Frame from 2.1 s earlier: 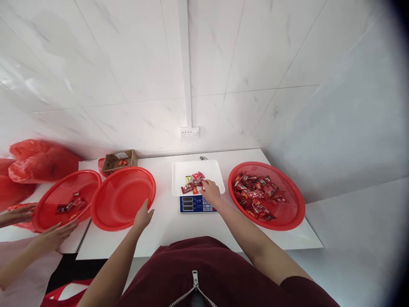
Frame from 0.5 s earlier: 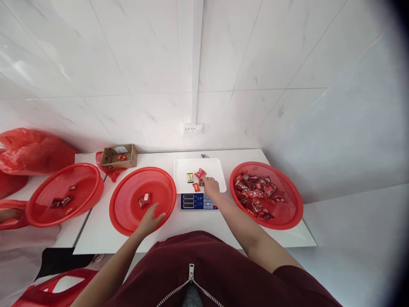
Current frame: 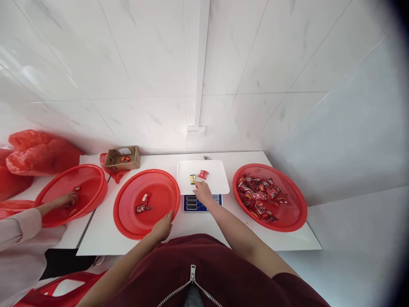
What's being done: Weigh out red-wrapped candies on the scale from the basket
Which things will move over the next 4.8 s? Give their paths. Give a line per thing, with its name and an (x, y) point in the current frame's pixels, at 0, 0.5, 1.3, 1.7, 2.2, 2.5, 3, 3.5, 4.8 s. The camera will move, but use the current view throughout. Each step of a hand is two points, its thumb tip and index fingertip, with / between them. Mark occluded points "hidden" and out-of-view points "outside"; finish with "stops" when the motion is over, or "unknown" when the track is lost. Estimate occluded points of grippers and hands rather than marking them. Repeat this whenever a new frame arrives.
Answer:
yellow candy packet: (193, 179) (192, 179) (143, 206) stops
pinkish red candy packet: (203, 174) (203, 174) (202, 175) (176, 184) (139, 202) stops
small orange-red candy: (197, 187) (159, 198) hidden hidden hidden hidden hidden hidden hidden
dark red candy packet: (174, 200) (140, 218) hidden hidden hidden hidden hidden hidden hidden
left hand: (170, 224)/(173, 211) (168, 227)/(172, 214) (162, 226)/(170, 214) (159, 222)/(165, 210) (168, 206)/(167, 196) (190, 207)/(189, 196) (217, 213)/(216, 206) (237, 202)/(234, 197) (195, 175)/(193, 175)
right hand: (194, 190)/(193, 184) (184, 188)/(182, 182) (201, 184)/(195, 176) (183, 189)/(181, 177) (250, 206)/(259, 197) (249, 213)/(258, 199) (263, 201)/(266, 197) (256, 197)/(258, 194) (222, 191)/(223, 188)

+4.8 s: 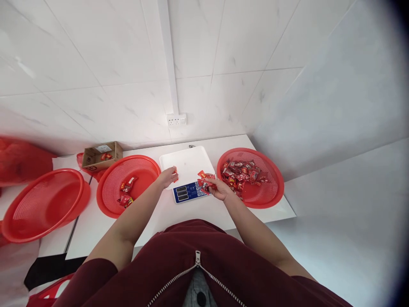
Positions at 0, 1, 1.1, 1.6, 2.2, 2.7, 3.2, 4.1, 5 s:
dark red candy packet: (204, 186) (188, 173) (187, 171) (194, 173) stops
red candy packet: hidden hidden hidden hidden hidden (184, 193) (194, 196) (206, 194) (194, 171)
left hand: (177, 166)/(177, 166) (193, 169)/(187, 167) (189, 166)/(183, 165) (183, 167)/(180, 167) (196, 187)/(194, 185) (183, 190)/(182, 189) (191, 192)/(192, 190) (202, 192)/(203, 188) (183, 181)/(177, 179)
right hand: (204, 179)/(205, 175) (200, 172)/(202, 168) (201, 172)/(203, 169) (204, 179)/(206, 176) (196, 182)/(200, 182) (198, 175)/(199, 177) (244, 182)/(247, 180) unknown

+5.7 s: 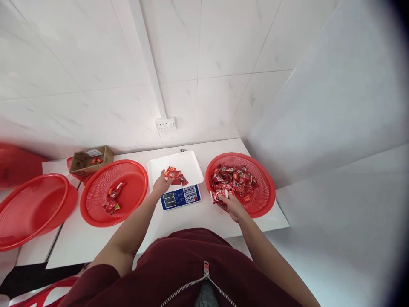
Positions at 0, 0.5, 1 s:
red and white candy packet: (218, 196) (225, 211) (234, 207)
left hand: (172, 179)/(164, 171) (162, 208)/(157, 201) (165, 195)/(160, 193)
right hand: (217, 195)/(217, 192) (225, 206)/(224, 212) (229, 202)/(233, 205)

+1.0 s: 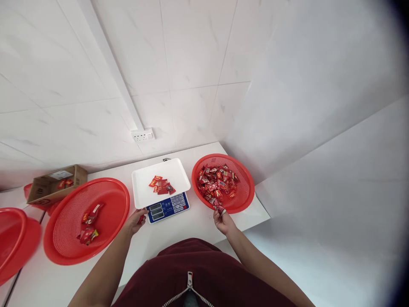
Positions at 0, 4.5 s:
red and white candy packet: (220, 211) (206, 223)
small red candy: (141, 219) (142, 210)
left hand: (150, 211)/(144, 210) (144, 192)/(146, 193)
right hand: (214, 206)/(219, 209) (168, 147)/(172, 153)

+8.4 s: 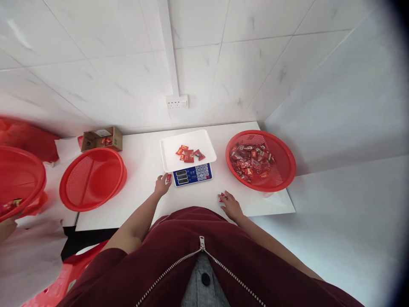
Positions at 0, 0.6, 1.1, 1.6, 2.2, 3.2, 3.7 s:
red and white candy packet: (222, 198) (209, 170) (180, 135) (180, 135) (181, 136) (194, 146) (194, 146)
small red candy: (169, 178) (171, 193) (185, 192) (203, 187) (221, 205) (207, 191) (203, 193)
left hand: (171, 182)/(167, 175) (174, 192)/(172, 192) (187, 189)/(185, 189) (197, 174)/(196, 172) (188, 141)/(185, 137) (207, 189)/(206, 186) (204, 190)/(201, 191)
right hand: (223, 207)/(218, 196) (211, 163)/(206, 165) (192, 184)/(190, 181) (200, 191)/(199, 185) (218, 208)/(216, 202) (202, 192)/(201, 191) (201, 192)/(201, 193)

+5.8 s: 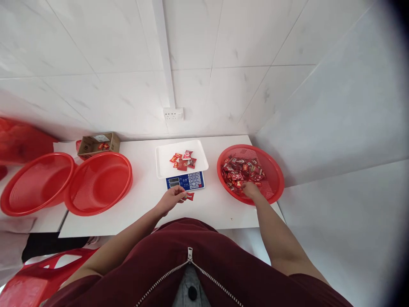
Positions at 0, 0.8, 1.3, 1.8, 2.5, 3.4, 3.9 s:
red plastic basket: (98, 183) (98, 183) (98, 183) (108, 183) (121, 183) stops
red candy packet: (182, 165) (182, 165) (182, 165) (182, 165) (183, 165) (159, 161) hidden
small red candy: (189, 196) (171, 199) (182, 199) (195, 204) (206, 206) (205, 200) (204, 203)
left hand: (189, 192)/(184, 194) (169, 195)/(167, 197) (161, 184)/(162, 188) unknown
right hand: (241, 185)/(240, 186) (173, 190)/(172, 188) (176, 202)/(179, 203) (189, 207)/(191, 207) (200, 208)/(202, 208) (200, 203)/(201, 203) (199, 207)/(199, 206)

